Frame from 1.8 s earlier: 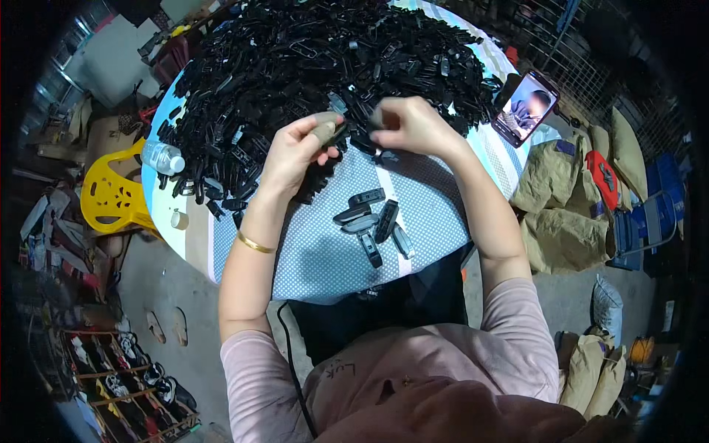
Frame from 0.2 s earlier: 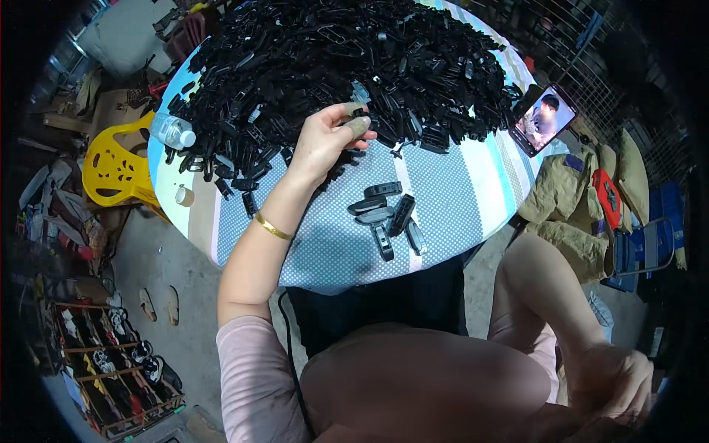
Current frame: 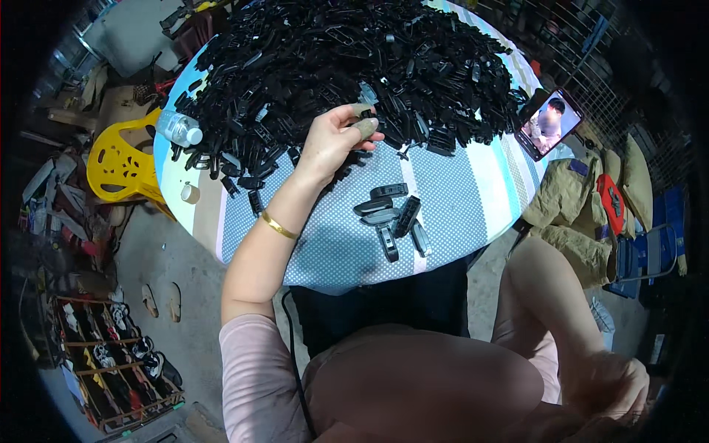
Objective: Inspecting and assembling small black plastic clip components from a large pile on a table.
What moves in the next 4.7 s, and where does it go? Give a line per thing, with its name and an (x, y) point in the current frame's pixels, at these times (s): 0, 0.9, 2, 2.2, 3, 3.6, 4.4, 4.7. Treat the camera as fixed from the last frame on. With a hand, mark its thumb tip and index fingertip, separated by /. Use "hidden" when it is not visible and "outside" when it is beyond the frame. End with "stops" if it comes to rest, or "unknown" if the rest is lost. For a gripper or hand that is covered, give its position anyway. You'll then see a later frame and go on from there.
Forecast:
black plastic clip: (367, 124) (371, 117) (368, 113) (369, 116) (383, 211) stops
black plastic clip: hidden hidden hidden hidden hidden (396, 112) (368, 105) (367, 111)
left hand: (371, 121)/(374, 114) (364, 118)/(370, 104) (353, 106)/(365, 94) (356, 110)/(369, 100) (365, 202)/(375, 168) (359, 153)/(367, 132) (354, 122)/(354, 104) (353, 119)/(359, 103)

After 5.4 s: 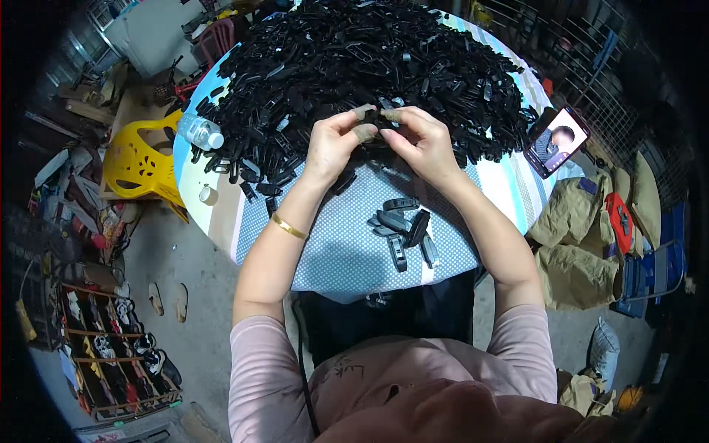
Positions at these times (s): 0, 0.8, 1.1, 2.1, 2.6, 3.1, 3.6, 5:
black plastic clip: (378, 120) (384, 120) (385, 124) (400, 203) (402, 215) stops
black plastic clip: hidden hidden hidden hidden (405, 124) (392, 112) (388, 111) (375, 256)
left hand: (372, 129)/(372, 110) (375, 124)/(375, 107) (374, 125)/(373, 110) (401, 194)/(406, 182) (391, 144)/(397, 133) (384, 132)/(382, 111) (378, 133)/(373, 111) (385, 164)/(387, 147)
right hand: (386, 135)/(385, 116) (386, 137)/(389, 119) (385, 139)/(389, 121) (454, 86)/(448, 86) (411, 131)/(414, 126) (406, 108)/(398, 102) (390, 119)/(385, 125) (408, 133)/(417, 122)

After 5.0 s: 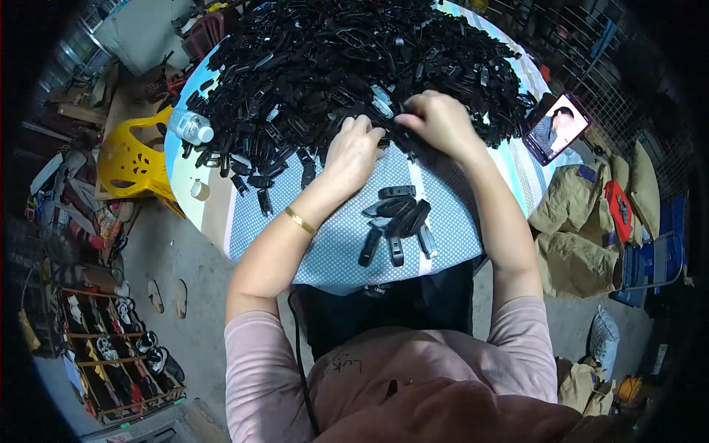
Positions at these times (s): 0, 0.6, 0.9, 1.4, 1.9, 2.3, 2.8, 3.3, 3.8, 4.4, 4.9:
black plastic clip: hidden (408, 96) (406, 99) (378, 107) (372, 108) (370, 108) (373, 119) (402, 192) stops
black plastic clip: hidden hidden hidden hidden hidden hidden hidden hidden (403, 109) (367, 112) (376, 114)
left hand: (380, 151)/(381, 135) (384, 150)/(391, 135) (375, 136)/(373, 120) (367, 115)/(367, 99) (366, 113)/(363, 97) (359, 105)/(367, 93) (364, 111)/(372, 99) (405, 163)/(412, 145) (400, 153)/(401, 139) (354, 108)/(351, 92) (373, 115)/(373, 99)
right hand: (402, 120)/(412, 108) (412, 104)/(404, 77) (405, 97)/(400, 84) (382, 115)/(379, 90) (380, 122)/(376, 100) (367, 125)/(373, 116) (365, 138)/(372, 127) (424, 148)/(435, 134) (400, 99)/(396, 95) (374, 117)/(370, 116) (382, 115)/(384, 104)

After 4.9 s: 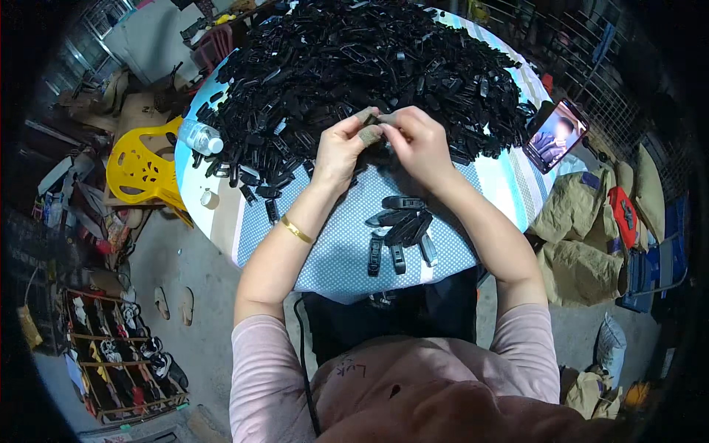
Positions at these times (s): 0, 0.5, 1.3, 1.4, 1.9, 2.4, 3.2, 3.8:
black plastic clip: (378, 126) (375, 128) (379, 190) stops
black plastic clip: hidden hidden (394, 124) (388, 120) (380, 123) (378, 124) (394, 187) (401, 185)
left hand: (375, 127)/(375, 112) (366, 123)/(374, 112) (376, 148)/(379, 131) (376, 140)/(375, 125) (372, 130)/(369, 111) (366, 120)/(370, 110) (390, 171)/(395, 155) (378, 152)/(376, 130)
right hand: (384, 127)/(385, 117) (374, 146)/(380, 141) (408, 136)/(397, 121) (401, 126)/(386, 109) (390, 113)/(382, 117) (376, 128)/(379, 122) (454, 120)/(463, 114) (411, 112)/(408, 85)

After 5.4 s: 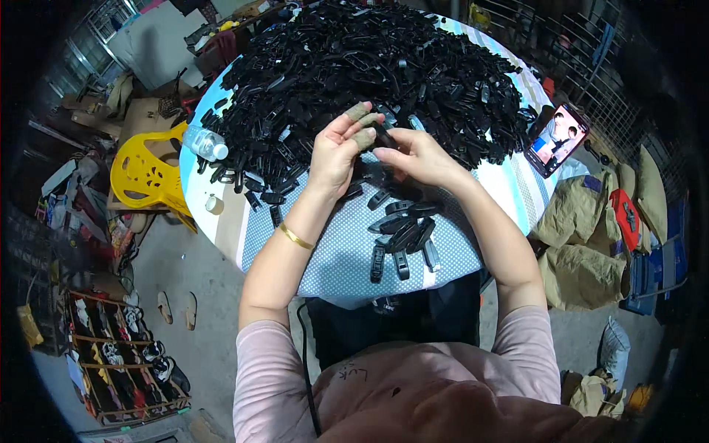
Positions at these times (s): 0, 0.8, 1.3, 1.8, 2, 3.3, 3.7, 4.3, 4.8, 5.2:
black plastic clip: (382, 134) (413, 179) (415, 183) (413, 191) stops
black plastic clip: hidden hidden hidden (420, 116) (425, 113) (382, 135) (411, 211) stops
left hand: (369, 130)/(366, 104) (416, 202)/(428, 170) (421, 197)/(430, 167) (417, 165)/(427, 155) (415, 160)/(421, 151) (371, 128)/(378, 118) (394, 218)/(410, 187) (364, 166)/(366, 162) (362, 135)/(362, 127) (362, 140)/(367, 118)
right hand: (375, 155)/(380, 153) (469, 144)/(477, 131) (457, 130)/(451, 118) (428, 110)/(424, 100) (429, 104)/(427, 94) (379, 151)/(383, 146) (445, 175)/(457, 164) (402, 73)/(406, 55) (406, 86)/(408, 77) (394, 133)/(396, 121)

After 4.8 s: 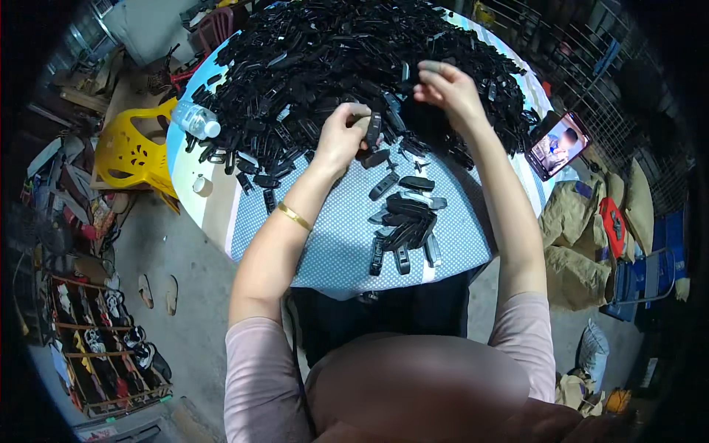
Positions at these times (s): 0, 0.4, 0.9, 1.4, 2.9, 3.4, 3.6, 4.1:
black plastic clip: (373, 128) (381, 117) (382, 108) (381, 111) (407, 200) stops
black plastic clip: hidden hidden hidden hidden (377, 147) (382, 115) (378, 115) (384, 117)
left hand: (366, 121)/(367, 113) (366, 126)/(373, 104) (374, 116)/(378, 105) (374, 119)/(377, 104) (371, 156)/(369, 140) (377, 122)/(382, 108) (375, 122)/(381, 109) (376, 126)/(376, 106)
right hand: (417, 76)/(418, 67) (400, 121)/(402, 110) (403, 110)/(394, 102) (389, 127)/(386, 115) (401, 148)/(388, 134) (396, 118)/(394, 98) (392, 127)/(385, 103) (391, 130)/(391, 107)

